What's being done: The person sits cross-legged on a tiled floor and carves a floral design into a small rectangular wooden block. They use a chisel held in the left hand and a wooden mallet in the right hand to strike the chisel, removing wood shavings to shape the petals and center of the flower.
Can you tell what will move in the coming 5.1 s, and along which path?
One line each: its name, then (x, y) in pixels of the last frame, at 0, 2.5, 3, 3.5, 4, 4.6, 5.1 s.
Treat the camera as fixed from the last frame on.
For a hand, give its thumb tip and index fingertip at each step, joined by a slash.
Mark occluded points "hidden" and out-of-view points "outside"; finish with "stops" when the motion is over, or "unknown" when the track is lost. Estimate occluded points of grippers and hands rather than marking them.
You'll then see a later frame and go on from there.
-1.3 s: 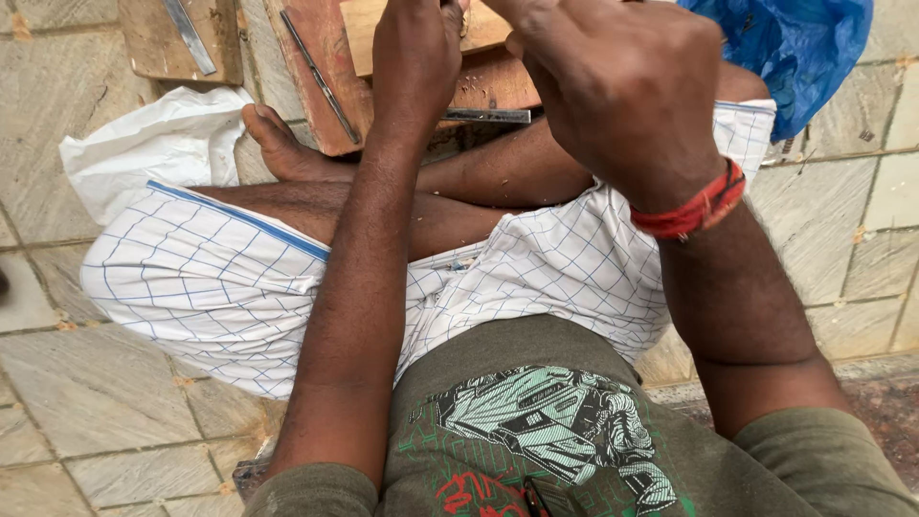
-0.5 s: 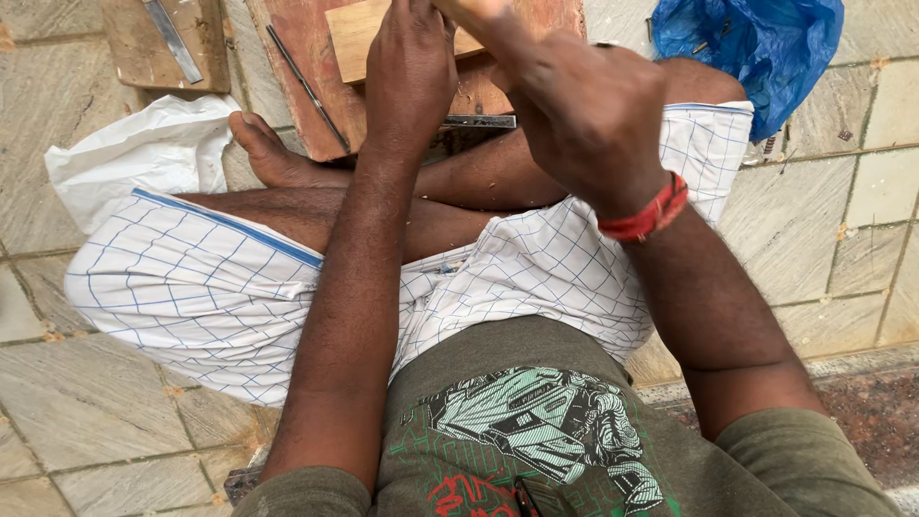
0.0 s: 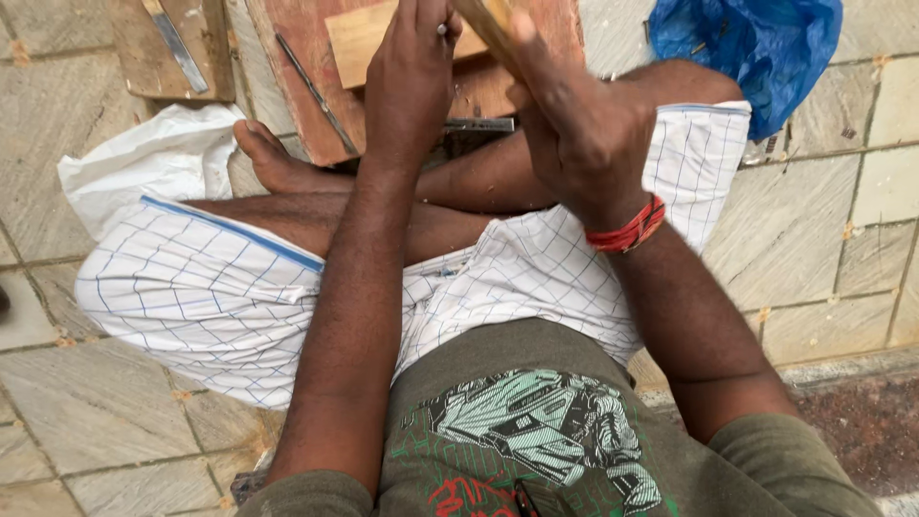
wooden mallet stick: (495, 32) (647, 17) (647, 21) (617, 20) (636, 14) (638, 13) outside
narrow steel gouge: (442, 30) hidden hidden hidden (396, 35) (396, 25) (399, 11)
right hand: (508, 91)/(513, 36) outside/(628, 18) outside (619, 12)/outside outside outside outside

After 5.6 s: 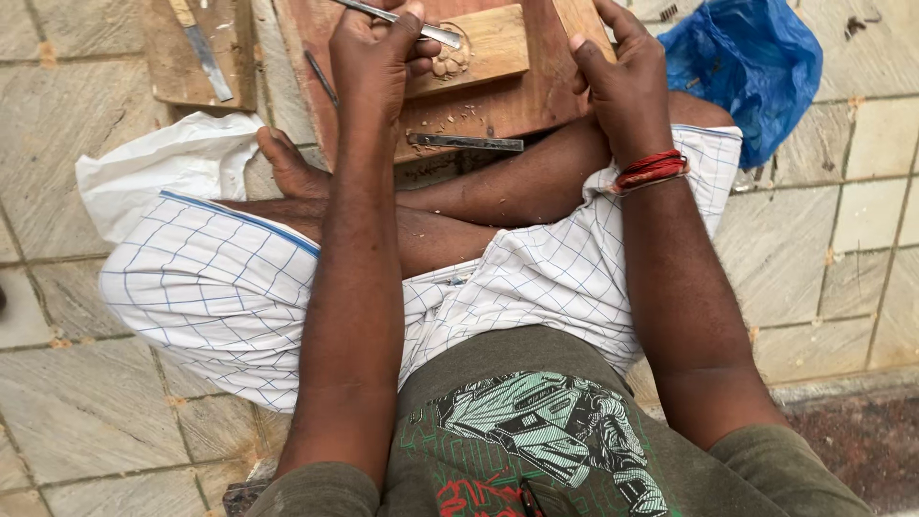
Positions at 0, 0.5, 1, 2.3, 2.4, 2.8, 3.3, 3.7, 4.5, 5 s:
wooden mallet stick: (580, 22) (549, 12) outside stops
narrow steel gouge: (398, 19) (371, 54) hidden (320, 59) stops
wide flat steel chisel: (465, 142) (465, 142) (434, 157) (446, 55) (437, 104) (454, 126) (469, 87) (460, 81) (483, 33) (471, 55)
wooden block with flower carving: (451, 52) (451, 52) (451, 52) (435, 50) (433, 62) (435, 61) stops
left hand: (414, 15)/(405, 5) (376, 71)/(379, 53) (310, 105)/(314, 99) (349, 89)/(341, 46) (350, 88)/(341, 49) (352, 90)/(341, 46) (357, 88)/(345, 44) (359, 82)/(348, 50) (362, 102)/(344, 48) (366, 102)/(347, 47)
right hand: (572, 41)/outside (541, 54)/(564, 10) (461, 179)/(465, 150) (456, 79)/(466, 84) (442, 98)/(448, 104) (434, 105)/(445, 114) (447, 81)/(460, 89) (457, 83)/(468, 88) (478, 42)/(487, 46) (466, 60)/(482, 64)

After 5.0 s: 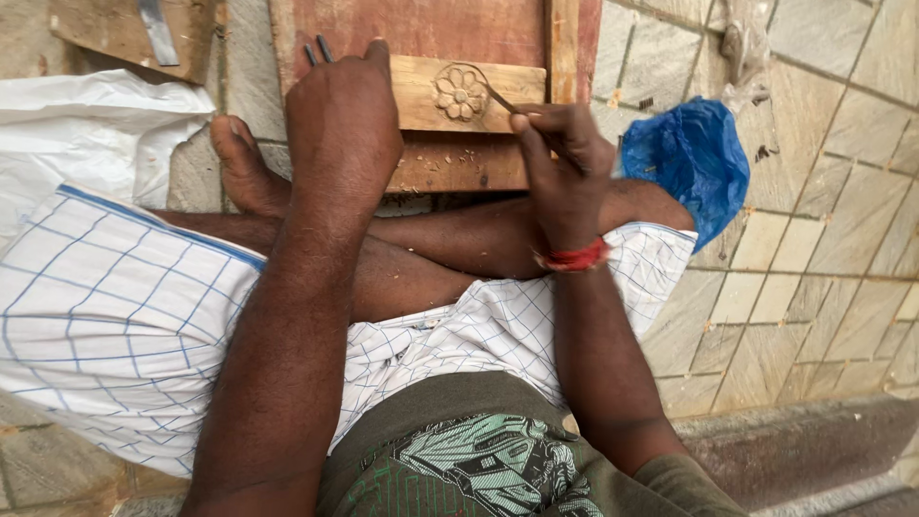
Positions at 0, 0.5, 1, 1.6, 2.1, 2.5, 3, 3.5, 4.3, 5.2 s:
wide flat steel chisel: (523, 118) (513, 148) (509, 140) (547, 127) (657, 113) (682, 94) (521, 144) (545, 92) (529, 125) (549, 128)
wooden block with flower carving: (461, 95) (461, 96) (458, 95) (461, 92) (473, 86) (479, 56) (476, 73) (463, 88) (460, 87) (452, 84)
left hand: (373, 115)/(369, 49) (367, 104)/(366, 52) (373, 107)/(371, 42) (367, 108)/(367, 39) (373, 99)/(383, 28) (385, 92)/(384, 23) (381, 105)/(380, 32) (378, 115)/(371, 44) (371, 118)/(367, 37) (411, 140)/(401, 42)
right hand: (517, 120)/(533, 131) (473, 132)/(487, 133) (478, 133)/(495, 136) (510, 124)/(524, 123) (640, 101)/(658, 93) (686, 92)/(683, 79) (511, 151)/(503, 141) (545, 108)/(543, 104) (518, 115)/(521, 112) (546, 174)/(533, 116)

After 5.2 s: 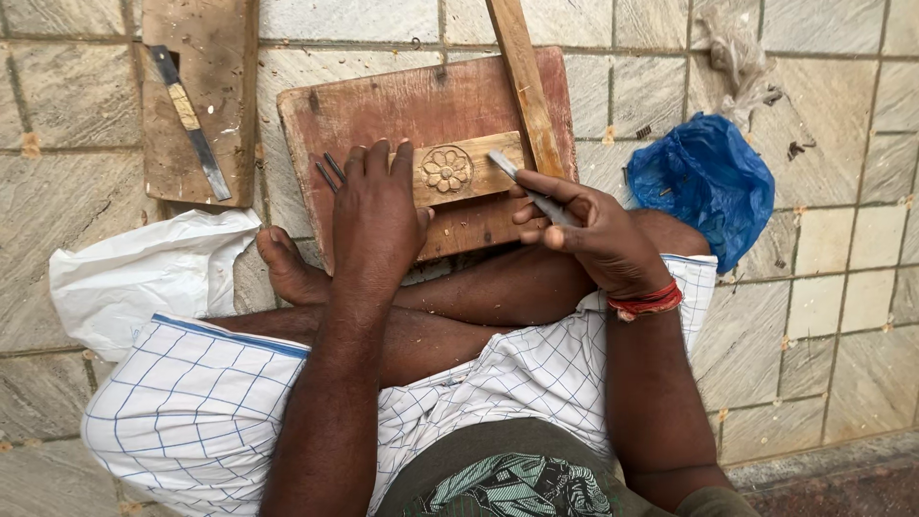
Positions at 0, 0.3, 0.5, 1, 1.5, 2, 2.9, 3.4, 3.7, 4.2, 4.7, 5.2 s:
wooden mallet stick: (523, 79) (523, 79) (523, 79) (523, 79) (523, 79) (523, 79) (523, 79) (523, 79) (523, 79) (536, 128) (549, 121) (488, 140)
wide flat steel chisel: (534, 192) (505, 185) (491, 190) (497, 168) (485, 177) (478, 175) (500, 175) (487, 182) (506, 197) (420, 133) (430, 130) (421, 124)
wooden block with flower carving: (447, 169) (450, 169) (452, 168) (455, 162) (452, 164) (450, 162) (459, 168) (457, 166) (497, 175) stops
left hand: (426, 220)/(401, 145) (426, 220)/(400, 148) (428, 219)/(403, 148) (427, 219)/(405, 147) (427, 221)/(403, 147) (423, 218)/(400, 146) (424, 217)/(400, 144) (419, 214)/(401, 140) (495, 202)/(496, 168) (456, 139)/(448, 132) (462, 141)/(452, 133) (445, 152)/(439, 147)
right hand: (536, 236)/(521, 182) (516, 209)/(506, 179) (498, 208)/(495, 188) (510, 189)/(509, 172) (497, 202)/(497, 181) (493, 200)/(490, 181) (508, 193)/(512, 166) (500, 202)/(497, 178) (508, 202)/(515, 168) (530, 173)/(564, 135) (566, 150)/(554, 146) (534, 231)/(563, 143)

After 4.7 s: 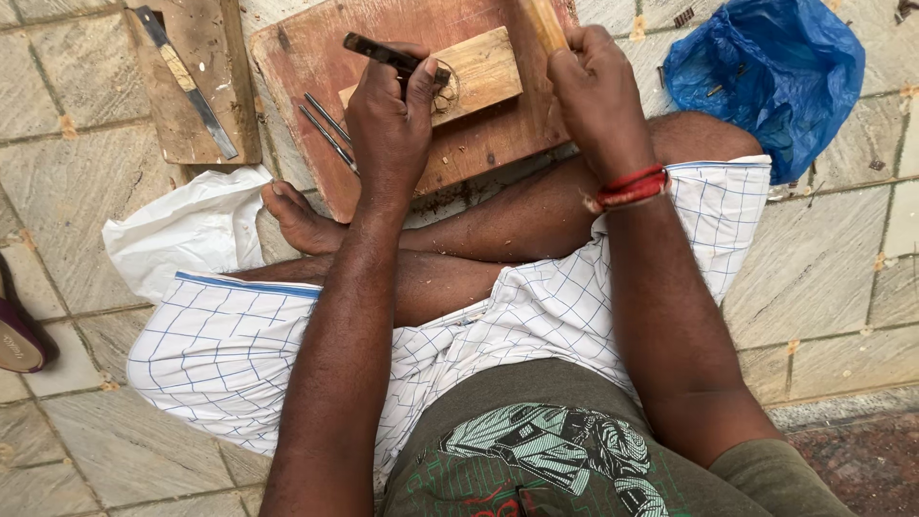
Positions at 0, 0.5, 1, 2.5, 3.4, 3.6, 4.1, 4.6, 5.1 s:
wooden mallet stick: (543, 22) (391, 48) (575, 18) (463, 58) (594, 46) (531, 60) (607, 28) (534, 7) outside
wide flat steel chisel: (395, 59) (385, 60) (377, 61) (420, 70) (372, 75) (370, 72) (280, 83) (266, 159) (233, 241)
left hand: (429, 64)/(423, 58) (428, 82)/(421, 78) (415, 50)/(408, 26) (440, 68)/(434, 63) (431, 62)/(410, 64) (434, 70)/(416, 70) (355, 32)/(338, 38) (333, 38)/(323, 34) (311, 135)/(252, 113)
right hand: (562, 52)/(554, 51) (463, 144)/(449, 30) (577, 47)/outside (503, 135)/(520, 40) (562, 70)/(589, 4) (527, 113)/(545, 33) (578, 36)/outside (553, 81)/(585, 33) (565, 86)/(605, 27)

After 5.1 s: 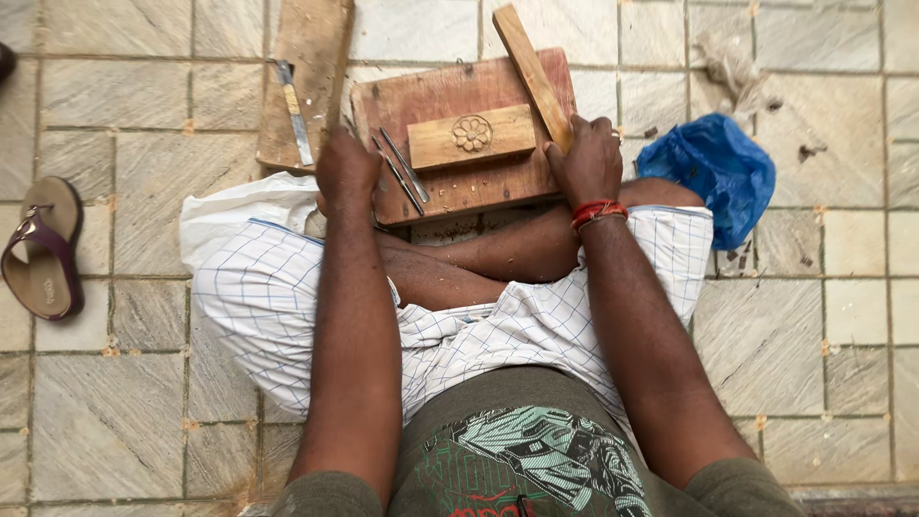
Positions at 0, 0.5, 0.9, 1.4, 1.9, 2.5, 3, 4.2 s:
wooden mallet stick: (533, 78) (538, 87) (533, 97) (522, 78) (530, 48) (568, 48) (603, 40) (595, 56)
wide flat steel chisel: (349, 132) (386, 158) (399, 183) stops
thin dark steel chisel: (398, 177) (398, 177) (398, 163) (389, 62) (394, 58) (457, 46) (477, 56) (477, 69)
left hand: (375, 154)/(341, 131) (397, 168)/(382, 168) (414, 184)/(403, 194) (409, 106)/(398, 101) (420, 105)/(409, 100) (473, 81)/(481, 58) (489, 91)/(495, 86) (473, 89)/(489, 89)
right hand: (549, 147)/(576, 117) (541, 139)/(561, 107) (572, 113)/(582, 93) (559, 147)/(570, 121) (551, 78)/(559, 68) (578, 64)/(577, 49) (604, 40)/(597, 38) (591, 70)/(593, 53)

